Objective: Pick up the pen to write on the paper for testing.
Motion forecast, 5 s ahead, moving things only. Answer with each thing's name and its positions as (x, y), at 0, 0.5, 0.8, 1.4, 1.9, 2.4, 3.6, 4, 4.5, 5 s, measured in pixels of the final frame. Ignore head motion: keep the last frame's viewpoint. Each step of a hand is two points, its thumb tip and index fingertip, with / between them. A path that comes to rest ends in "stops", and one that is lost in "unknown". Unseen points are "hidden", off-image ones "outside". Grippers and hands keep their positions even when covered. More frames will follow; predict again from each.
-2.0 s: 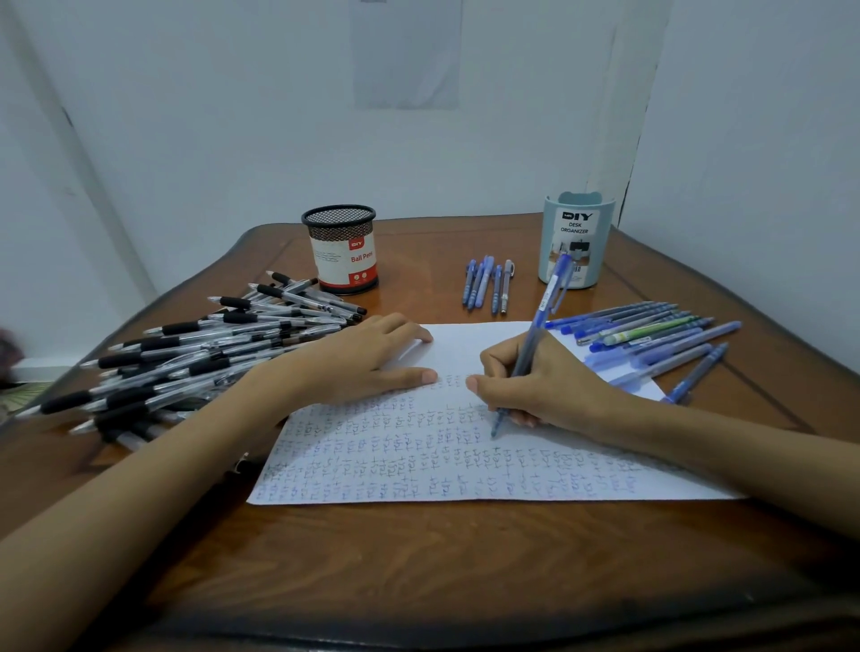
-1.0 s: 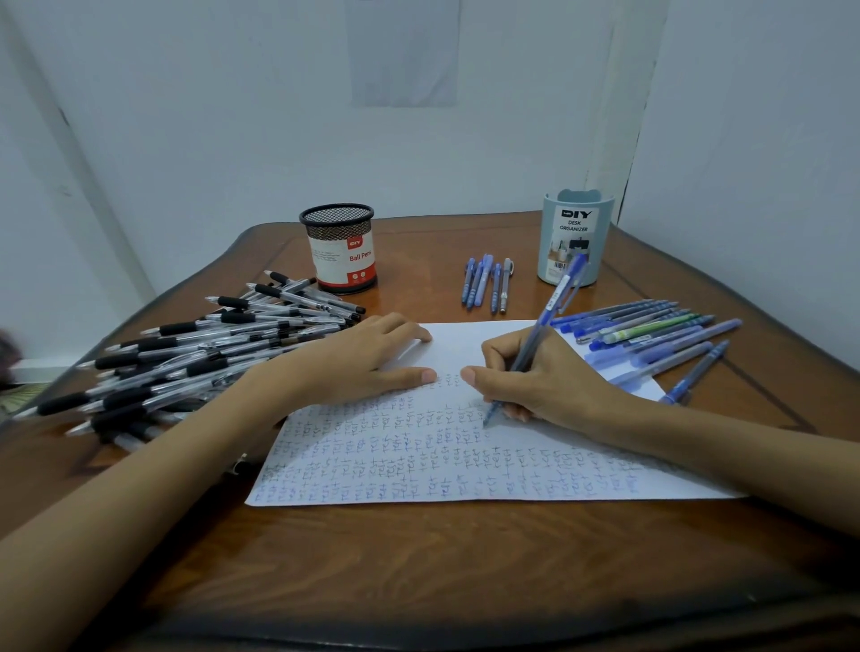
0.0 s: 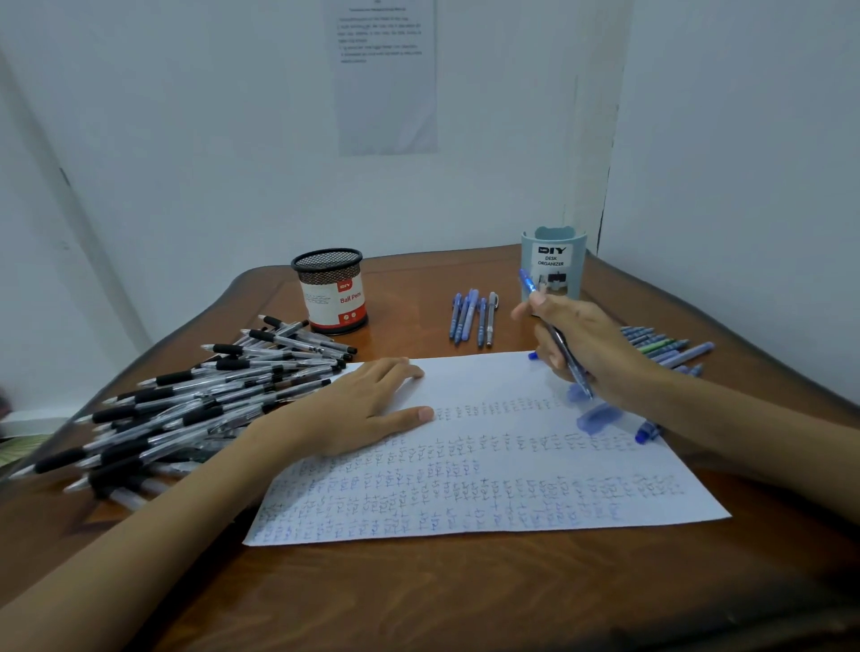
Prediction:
blue retractable pen: (555, 333) (510, 318) (495, 322) stops
blue retractable pen: hidden hidden hidden (586, 322) (579, 305) (576, 340) (527, 383) (527, 381) (532, 377) (553, 359)
right hand: (532, 290)/(509, 318) (497, 305)/(507, 316) (505, 296)/(512, 298) (566, 325)/(567, 324) (571, 264)/(573, 232) (539, 310)/(564, 318) (454, 406)/(505, 425) (458, 402)/(507, 421) (460, 398)/(510, 417) (503, 321)/(501, 398)

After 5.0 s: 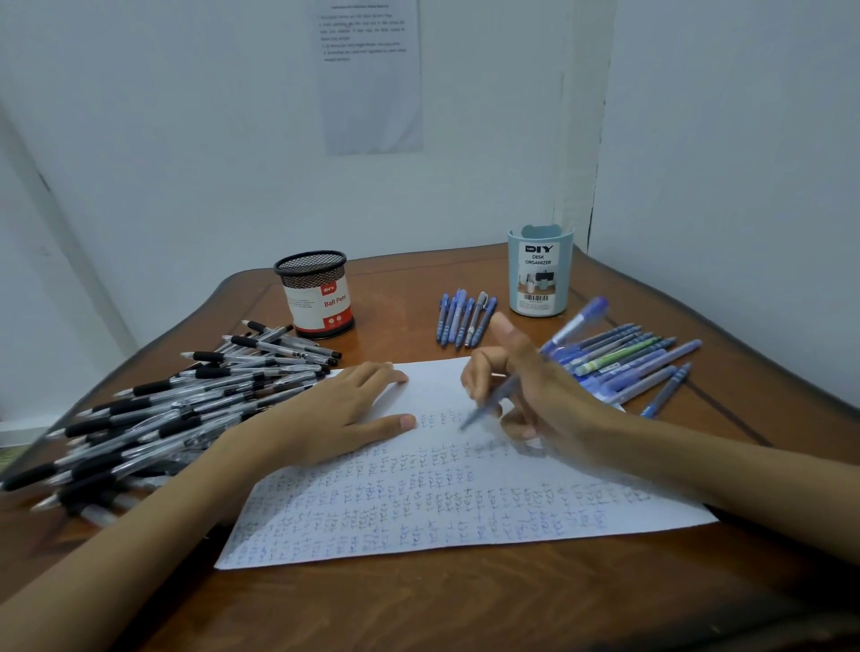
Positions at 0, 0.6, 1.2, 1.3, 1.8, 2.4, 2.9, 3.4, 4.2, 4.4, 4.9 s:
blue retractable pen: (532, 364) (514, 365) (502, 351) (506, 339) (491, 327) stops
blue retractable pen: hidden hidden hidden hidden hidden (579, 339) (523, 347) (534, 366) (518, 386) stops
right hand: (483, 325)/(483, 403) (484, 329)/(476, 339) (482, 329)/(501, 341) (493, 318)/(508, 325) (504, 308)/(491, 301) (584, 335)/(573, 328) (516, 318)/(521, 261) (497, 339)/(514, 342) (446, 411)/(501, 428) (453, 414)/(503, 429) (456, 408)/(503, 426)

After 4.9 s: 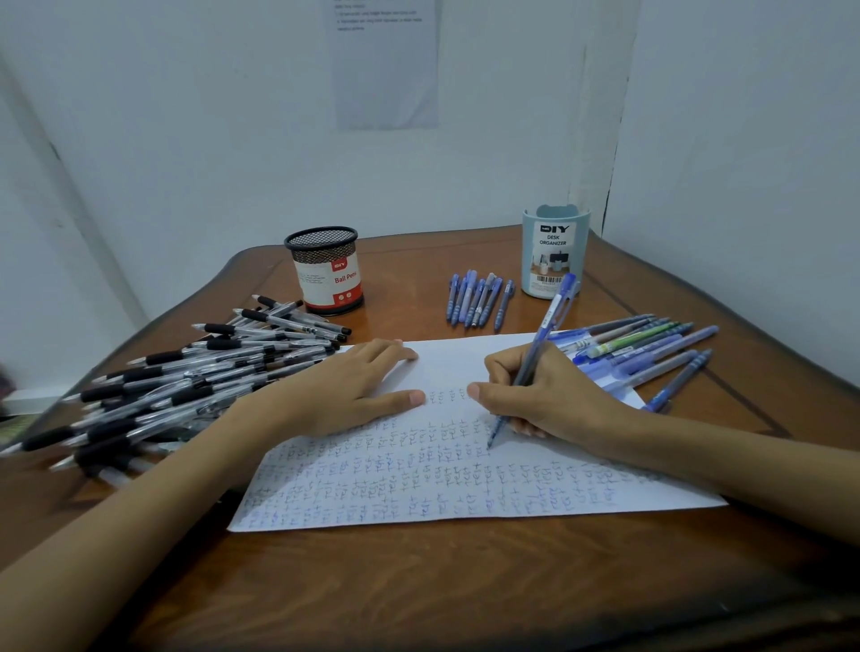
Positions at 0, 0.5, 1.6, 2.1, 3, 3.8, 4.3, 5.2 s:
blue retractable pen: (532, 359) (533, 355) (544, 356) (498, 307) stops
blue retractable pen: hidden hidden hidden (573, 335) (591, 329) (535, 324) (540, 353) (532, 358)
right hand: (465, 385)/(513, 403) (466, 379)/(513, 397) (510, 301)/(474, 327) (492, 289)/(491, 290) (601, 335)/(574, 330) (525, 298)/(526, 236) (493, 323)/(507, 342) (474, 399)/(516, 411)

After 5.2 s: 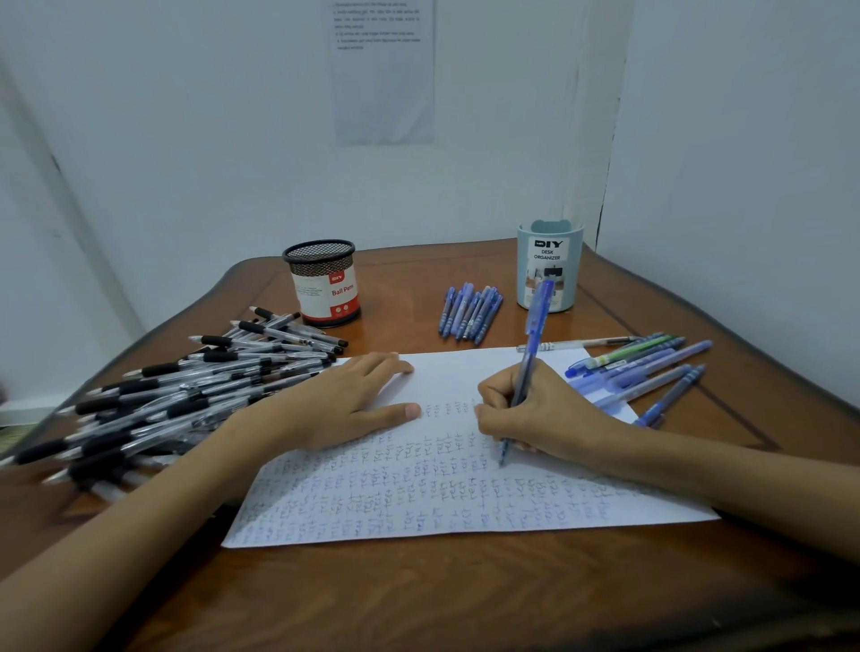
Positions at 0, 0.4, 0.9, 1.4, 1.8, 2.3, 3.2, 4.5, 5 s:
blue retractable pen: (527, 372) (526, 371) (531, 367) (531, 361) (539, 349) (536, 356) (486, 319) (503, 320) (503, 320)
blue retractable pen: hidden hidden hidden hidden hidden hidden hidden (626, 360) (603, 261)
right hand: (470, 412)/(510, 424) (463, 410)/(509, 427) (467, 404)/(512, 418) (447, 392)/(498, 419) (490, 334)/(486, 318) (498, 331)/(499, 339) (456, 294)/(473, 264) (606, 361)/(593, 361) (594, 241)/(600, 171)

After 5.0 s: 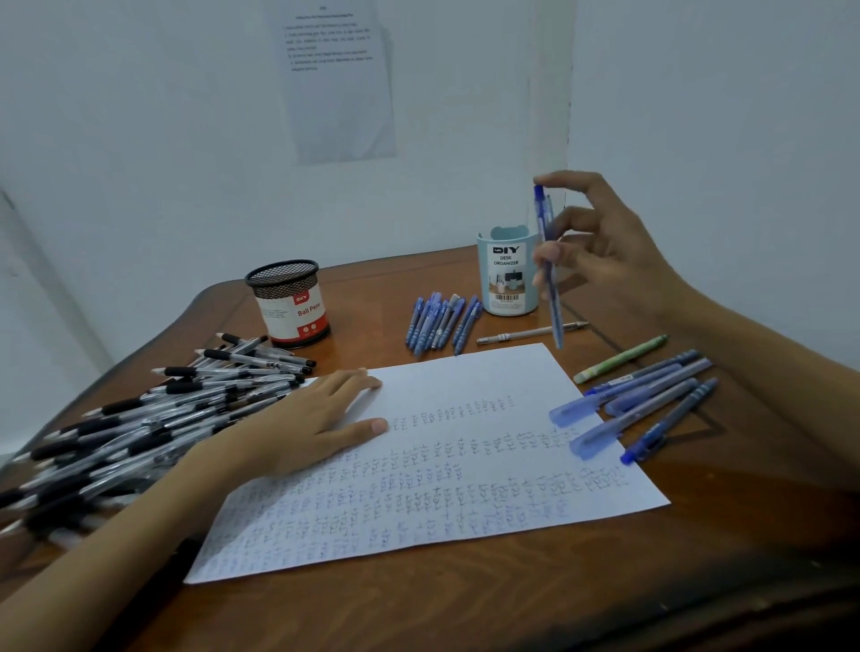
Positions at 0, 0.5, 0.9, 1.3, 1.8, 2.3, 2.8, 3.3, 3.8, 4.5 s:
blue retractable pen: (548, 266) (528, 313) (467, 371) (527, 339) (477, 375) (449, 393) (446, 393) (445, 392) (452, 385) (459, 405)
sheet of paper with handwriting: (429, 449) (429, 449) (420, 460) (416, 459) (385, 465) stops
left hand: (384, 425)/(387, 379) (385, 424)/(386, 378) (385, 434)/(383, 388) (427, 466)/(433, 391) (408, 427)/(418, 384) (396, 429)/(418, 380) (399, 429)/(418, 379) (397, 429)/(418, 378) (395, 431)/(419, 376) (369, 413)/(375, 370)
right hand: (538, 247)/(536, 181) (504, 272)/(497, 272) (457, 322)/(427, 384) (460, 331)/(483, 363) (395, 418)/(443, 438) (385, 439)/(425, 460) (387, 439)/(420, 460) (390, 435)/(422, 455) (394, 434)/(427, 451) (415, 345)/(400, 367)

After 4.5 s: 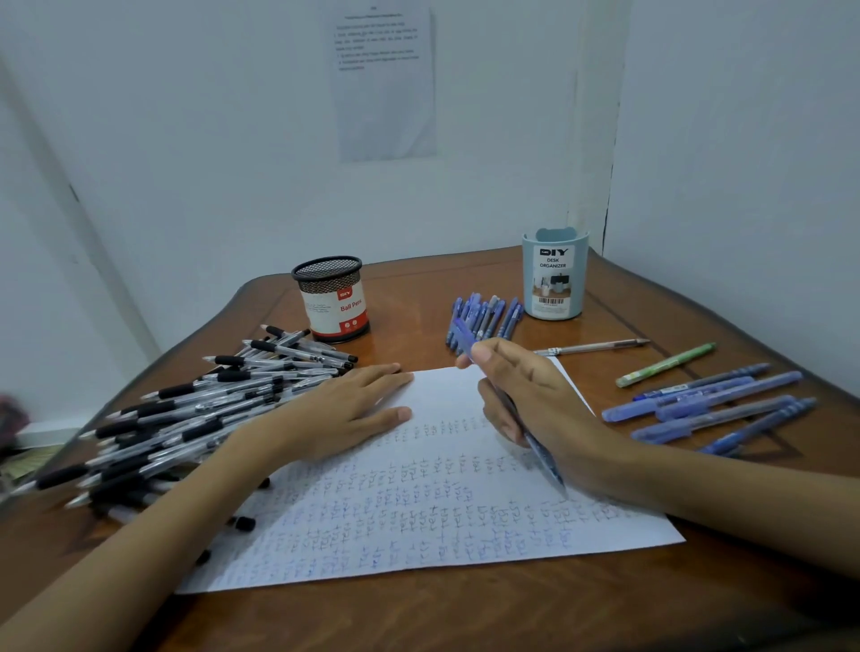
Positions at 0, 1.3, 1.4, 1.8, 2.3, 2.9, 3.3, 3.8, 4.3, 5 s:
blue retractable pen: (511, 409) (464, 335) (464, 335) (464, 335) (464, 335) (464, 335) (464, 335) (464, 335) hidden hidden
white pen: (591, 347) (575, 340) (574, 342) (508, 362) (506, 399) (506, 392) (513, 386) (530, 382) (508, 357) hidden
left hand: (414, 412)/(417, 369) (413, 411)/(416, 370) (412, 410)/(415, 369) (413, 412)/(416, 369) (413, 410)/(416, 369) (413, 411)/(416, 368) (412, 410)/(416, 369) (412, 411)/(415, 369) (398, 378)/(402, 367) outside
right hand: (469, 345)/(451, 367) (578, 337)/(552, 331) (573, 335)/(561, 331) (475, 329)/(456, 396) (439, 431)/(492, 452) (449, 423)/(495, 439) (449, 413)/(497, 433) (455, 418)/(456, 418) (481, 356)/(487, 349) outside

